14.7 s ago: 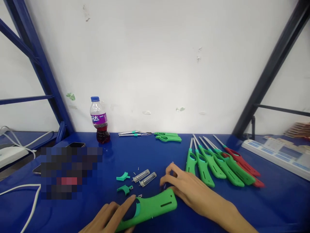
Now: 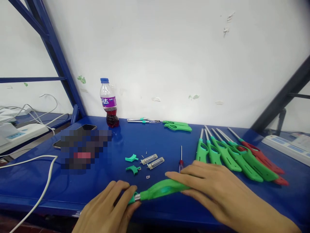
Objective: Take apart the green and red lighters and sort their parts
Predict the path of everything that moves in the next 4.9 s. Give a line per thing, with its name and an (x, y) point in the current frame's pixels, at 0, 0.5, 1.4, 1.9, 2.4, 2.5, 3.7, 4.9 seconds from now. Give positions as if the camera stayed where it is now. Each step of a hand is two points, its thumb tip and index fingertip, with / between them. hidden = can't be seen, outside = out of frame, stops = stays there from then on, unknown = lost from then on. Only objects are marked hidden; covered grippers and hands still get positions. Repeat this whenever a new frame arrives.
green lighter casing half (smooth cover): (166, 187) (177, 195) (174, 192) (174, 190) (172, 184) (172, 185) (205, 176) (208, 178)
green lighter casing half (hollow base): (166, 192) (175, 203) (175, 204) (175, 203) (168, 204) (168, 203) (182, 200) (184, 201)
metal lighter nozzle with teal collar and wires: (135, 197) (125, 196) (127, 195) stops
teal lighter trigger: (165, 190) (171, 195) (172, 196) (171, 195) hidden hidden (171, 197) (172, 198)
left hand: (133, 198)/(138, 185) (135, 199)/(144, 190) (141, 193)/(149, 188) (142, 192)/(149, 188) (142, 194)/(148, 192) (142, 195)/(148, 192) (144, 193)/(149, 191) (143, 193)/(149, 188)
right hand: (185, 191)/(164, 176) (171, 213)/(164, 187) (161, 199)/(159, 190) (159, 195)/(157, 188) (158, 187)/(157, 178) (158, 186)/(157, 177) (187, 152)/(190, 134) (199, 163)/(195, 154)

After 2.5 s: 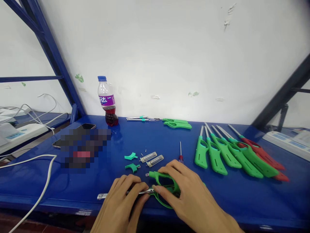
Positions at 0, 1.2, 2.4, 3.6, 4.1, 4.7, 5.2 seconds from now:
green lighter casing half (smooth cover): (170, 183) (204, 174) (206, 175) (171, 157) (201, 152) (211, 175) (209, 177)
green lighter casing half (hollow base): (167, 201) (181, 197) (183, 198) (162, 183) (178, 194) (177, 190) (177, 185)
metal lighter nozzle with teal collar and wires: (126, 194) (126, 192) (126, 192) (121, 184) (122, 187) (119, 188) (118, 188)
teal lighter trigger: hidden (170, 195) (171, 196) (159, 183) (165, 190) (165, 188) (165, 185)
clear lighter fuel tank: hidden (191, 191) (191, 193) hidden (176, 169) stops
left hand: (141, 192)/(147, 190) (143, 191)/(148, 189) (142, 191)/(148, 186) (133, 184)/(141, 181) (147, 194)/(148, 176) (152, 196)/(160, 195) (156, 192)/(159, 191)
right hand: (157, 183)/(157, 174) (186, 150)/(189, 132) (198, 160)/(194, 151) (174, 167)/(153, 143) (193, 152)/(185, 125) (207, 177)/(196, 165) (207, 196)/(204, 186)

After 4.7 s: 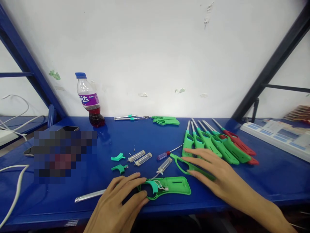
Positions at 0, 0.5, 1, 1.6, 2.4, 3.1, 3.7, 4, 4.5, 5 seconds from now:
green lighter casing half (hollow base): (165, 186) (164, 182) (164, 180) (161, 184) (162, 187) (165, 187) (163, 187) stops
metal lighter nozzle with teal collar and wires: (105, 192) (104, 193) (102, 195) (103, 196) (102, 199) (108, 189) (110, 190) (110, 190) (107, 191) (101, 191)
teal lighter trigger: (153, 186) (152, 183) (151, 183) (150, 186) (151, 188) (152, 186) (103, 169) (104, 169) stops
left hand: (140, 195)/(148, 193) (143, 192)/(147, 190) (141, 192)/(144, 188) (141, 193)/(147, 192) (138, 190)/(148, 184) (139, 180)/(146, 185) (92, 166)/(94, 171) (114, 176)/(116, 169) (130, 188)/(137, 178) (133, 188)/(138, 178)
right hand: (192, 170)/(182, 160) (192, 188)/(189, 179) (187, 181)/(185, 183) (191, 165)/(192, 168) (169, 190)/(167, 189) (171, 191)/(169, 191) stops

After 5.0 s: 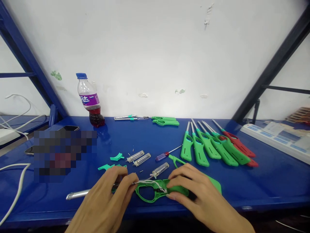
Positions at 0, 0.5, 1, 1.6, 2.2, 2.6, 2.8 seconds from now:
metal lighter nozzle with teal collar and wires: (99, 191) (102, 169) (125, 146) (135, 131) (123, 120) (127, 118) (125, 121)
clear lighter fuel tank: (160, 170) (153, 173) (170, 158) (194, 162) (217, 162) (220, 149) (218, 150)
left hand: (131, 188)/(136, 178) (132, 159)/(136, 159) (152, 138)/(156, 141) (159, 128)/(160, 133) (138, 115)/(136, 113) (137, 120)/(135, 115) (136, 123)/(134, 118)
right hand: (168, 194)/(167, 192) (168, 195)/(168, 192) (164, 163)/(161, 156) (184, 158)/(181, 158) (214, 157)/(208, 163) (216, 146)/(212, 147) (214, 147)/(210, 147)

